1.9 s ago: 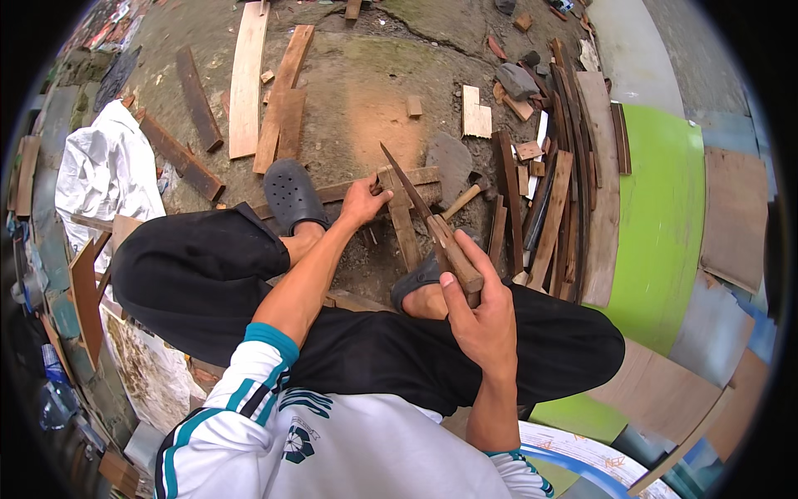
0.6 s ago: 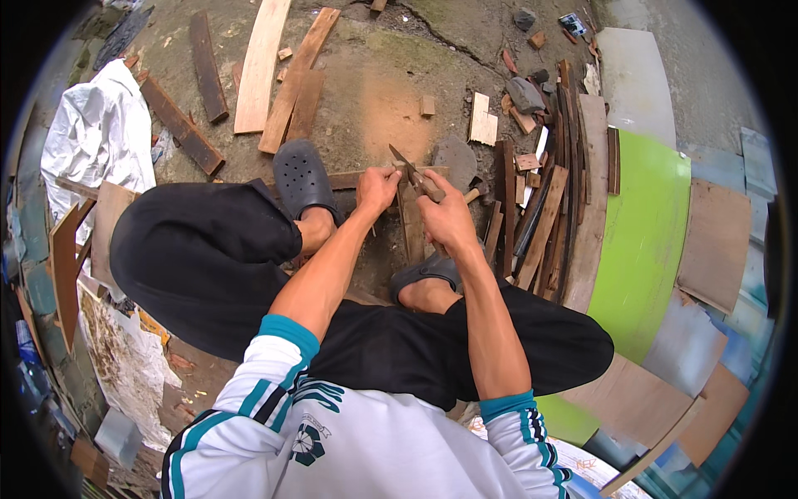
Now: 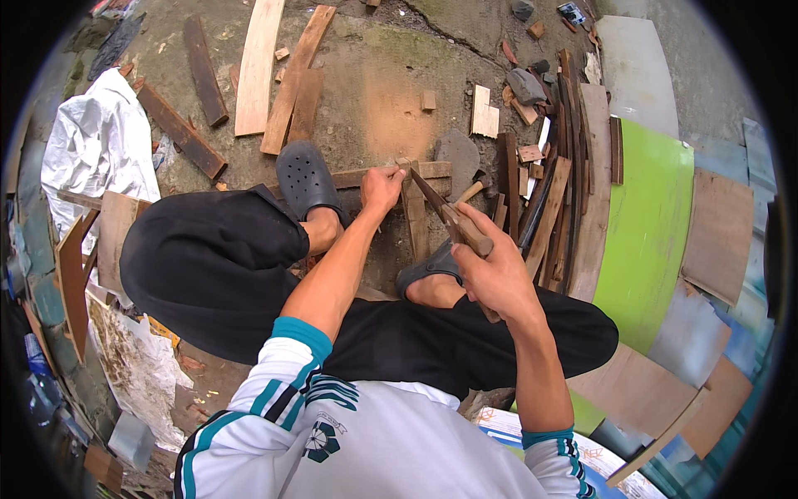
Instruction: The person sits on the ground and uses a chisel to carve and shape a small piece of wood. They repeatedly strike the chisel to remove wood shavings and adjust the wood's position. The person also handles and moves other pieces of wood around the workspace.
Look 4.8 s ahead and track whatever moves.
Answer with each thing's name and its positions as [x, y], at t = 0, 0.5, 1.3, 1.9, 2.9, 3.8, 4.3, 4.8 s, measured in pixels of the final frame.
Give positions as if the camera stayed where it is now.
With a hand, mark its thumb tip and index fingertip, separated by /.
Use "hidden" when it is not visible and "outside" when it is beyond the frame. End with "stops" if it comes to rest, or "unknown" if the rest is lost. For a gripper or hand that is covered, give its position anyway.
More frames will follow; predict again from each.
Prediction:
hand saw with wooden handle: [449, 215] [448, 211] [449, 215] [431, 179] [429, 179] [430, 189] [435, 179] [434, 174]
long square wooden beam: [415, 222] [414, 217] [419, 216] [428, 223] [429, 235] [418, 231] [418, 217] [417, 210]
left hand: [404, 175]/[396, 173] [401, 170]/[394, 165] [400, 174]/[395, 171] [407, 171]/[401, 167] [409, 177]/[402, 174] [410, 188]/[408, 179] [437, 217]/[419, 219] [424, 216]/[408, 210]
right hand: [457, 240]/[458, 208] [456, 239]/[454, 209] [459, 250]/[457, 210] [442, 208]/[444, 175] [432, 211]/[434, 183] [444, 199]/[442, 179] [447, 180]/[442, 164] [454, 176]/[446, 163]

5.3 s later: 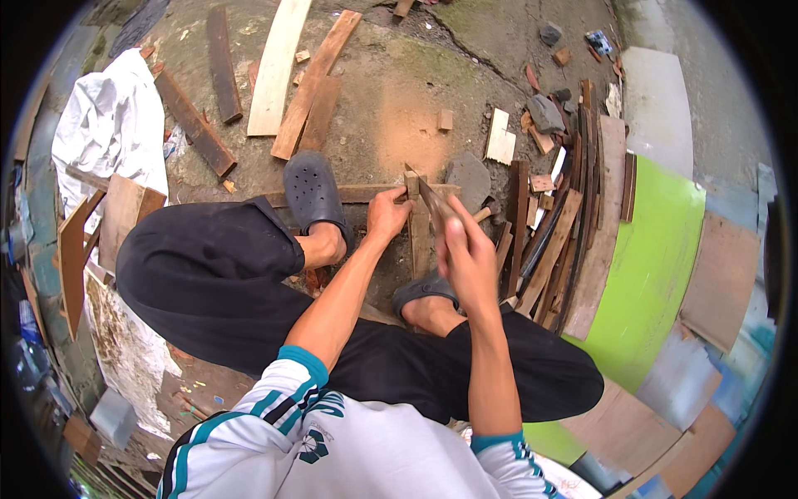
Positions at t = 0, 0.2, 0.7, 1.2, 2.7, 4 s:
hand saw with wooden handle: [434, 205] [421, 202] [439, 233] [445, 259] [434, 192] [434, 192]
right hand: [450, 221]/[449, 199] [430, 212]/[433, 193] [447, 266]/[450, 232] [454, 298]/[455, 259] [443, 200]/[444, 185] [442, 203]/[443, 188]

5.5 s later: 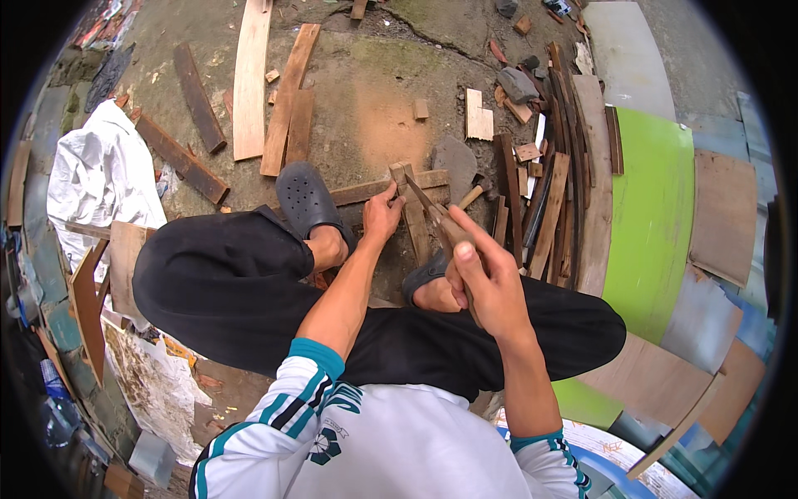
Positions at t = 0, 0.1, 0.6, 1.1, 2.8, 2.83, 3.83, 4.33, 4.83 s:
hand saw with wooden handle: [436, 215] [426, 188] [418, 177] [413, 196] [564, 294] [561, 291] [544, 300] [506, 259] [502, 235]
left hand: [405, 199]/[392, 185] [406, 197]/[396, 179] [406, 195]/[396, 175] [401, 194]/[391, 174] [402, 194]/[380, 172] [400, 191]/[378, 167] [416, 200]/[376, 178] [418, 201]/[380, 179] [427, 205]/[400, 183]
right hand: [455, 237]/[447, 211] [435, 190]/[433, 176] [424, 187]/[427, 171] [416, 205]/[421, 185] [594, 356]/[585, 302] [589, 349]/[582, 298] [563, 343]/[558, 301] [518, 295]/[518, 262] [505, 270]/[512, 239]

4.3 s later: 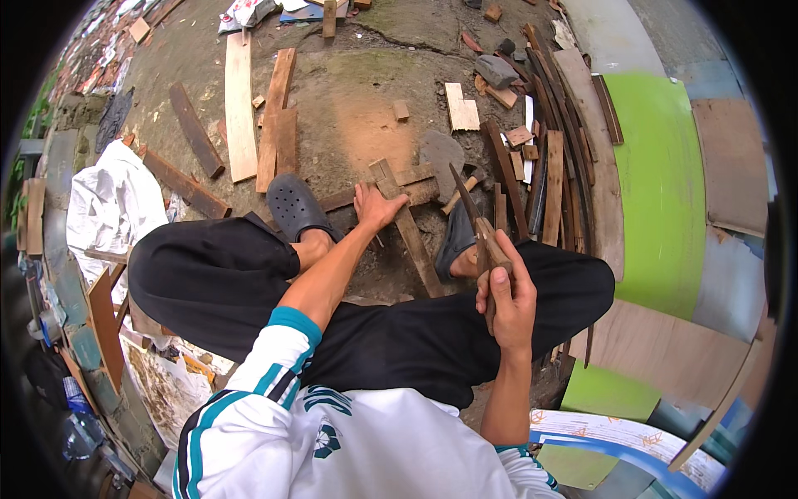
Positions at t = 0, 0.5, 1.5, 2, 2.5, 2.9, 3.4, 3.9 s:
hand saw with wooden handle: [481, 231] [476, 209] [535, 188] [531, 207] [520, 204] [514, 208] [515, 207] [498, 193]
long square wooden beam: [407, 228] [415, 229] [525, 47] [332, 178] [316, 175] [329, 193] [339, 182] [342, 181]
left hand: [408, 199]/[371, 183] [416, 201]/[389, 184] [630, 80]/[646, 20] [399, 171]/[412, 120] [392, 173]/[394, 121] [398, 188]/[411, 143] [401, 182]/[397, 155] [401, 177]/[387, 155]
right hand: [497, 267]/[499, 235] [483, 244]/[492, 214] [532, 205]/[535, 188] [523, 217]/[530, 201] [509, 211]/[518, 193] [504, 215]/[512, 197] [504, 225]/[518, 200] [494, 224]/[508, 198]

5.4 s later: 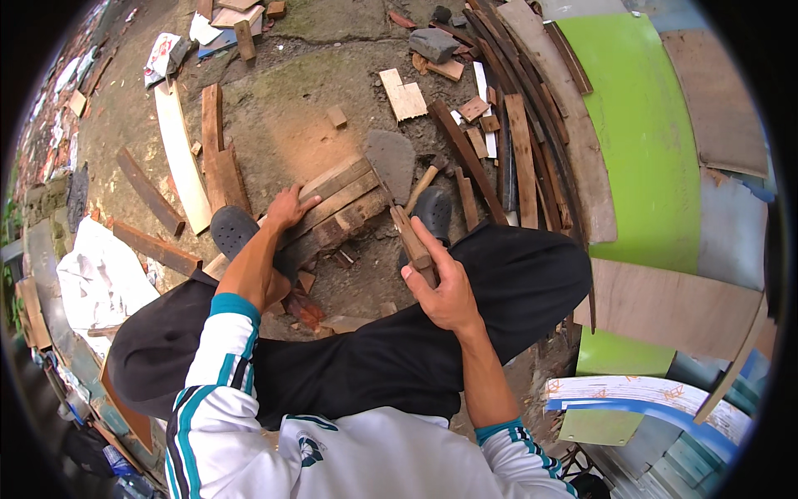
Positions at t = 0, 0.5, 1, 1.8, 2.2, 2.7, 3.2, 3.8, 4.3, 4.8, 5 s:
hand saw with wooden handle: [403, 222] [432, 219] [440, 223] [424, 229] [413, 246] [409, 252] [406, 255] [410, 261] [400, 262] [382, 240] [370, 215]
long square wooden beam: [289, 212] [277, 219] [288, 228] [290, 236] stops
left hand: [319, 198]/[302, 185] [307, 193]/[292, 192] [321, 208]/[303, 212] [338, 213]/[318, 200] [353, 216]/[329, 192] [350, 214]/[327, 194] [353, 228]/[329, 191] [340, 238]/[331, 195] [347, 220]/[327, 194] [344, 221]/[332, 197] [349, 220]/[332, 199]
right hand: [407, 272]/[416, 223] [428, 263]/[443, 208] [438, 269]/[451, 220] [430, 278]/[441, 229] [432, 304]/[435, 249] [427, 315]/[428, 256] [425, 320]/[427, 262] [429, 323]/[430, 266] [417, 317]/[419, 261] [394, 277]/[393, 229] [387, 256]/[385, 213]

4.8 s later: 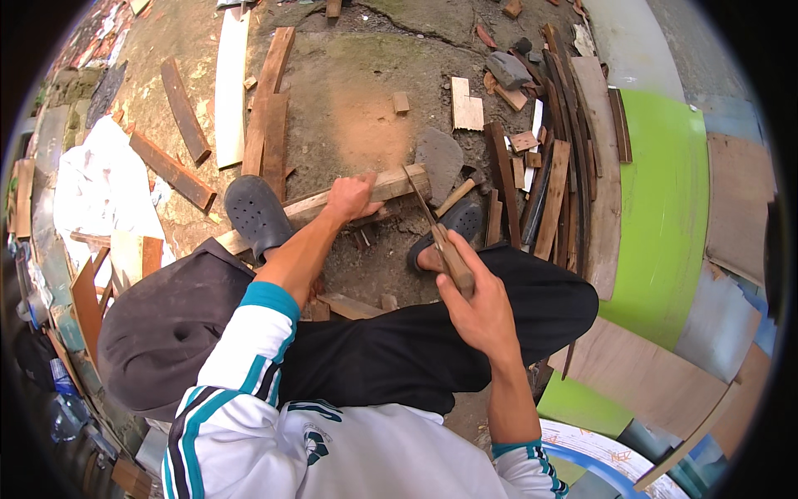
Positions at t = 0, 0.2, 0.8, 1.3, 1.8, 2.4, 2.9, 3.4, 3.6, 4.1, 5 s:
hand saw with wooden handle: [438, 232] [424, 205] [427, 220] [431, 236] [440, 261] [436, 257] [433, 219] [427, 222] [431, 221] [442, 247] [422, 185]
left hand: [378, 203]/[373, 175] [383, 204]/[373, 178] [380, 203]/[371, 174] [371, 203]/[366, 171] [375, 209]/[366, 177] [378, 195]/[359, 164] [382, 194]/[357, 171] [389, 199]/[362, 173] [388, 201]/[364, 175] stops
right hand: [439, 271]/[449, 225] [428, 249]/[438, 209] [427, 271]/[436, 224] [425, 286]/[437, 230] [437, 317]/[449, 258] [434, 313]/[443, 257] [434, 258]/[440, 213] [426, 247]/[438, 220] [433, 243]/[442, 217] [443, 260]/[450, 232] [428, 213]/[434, 193]

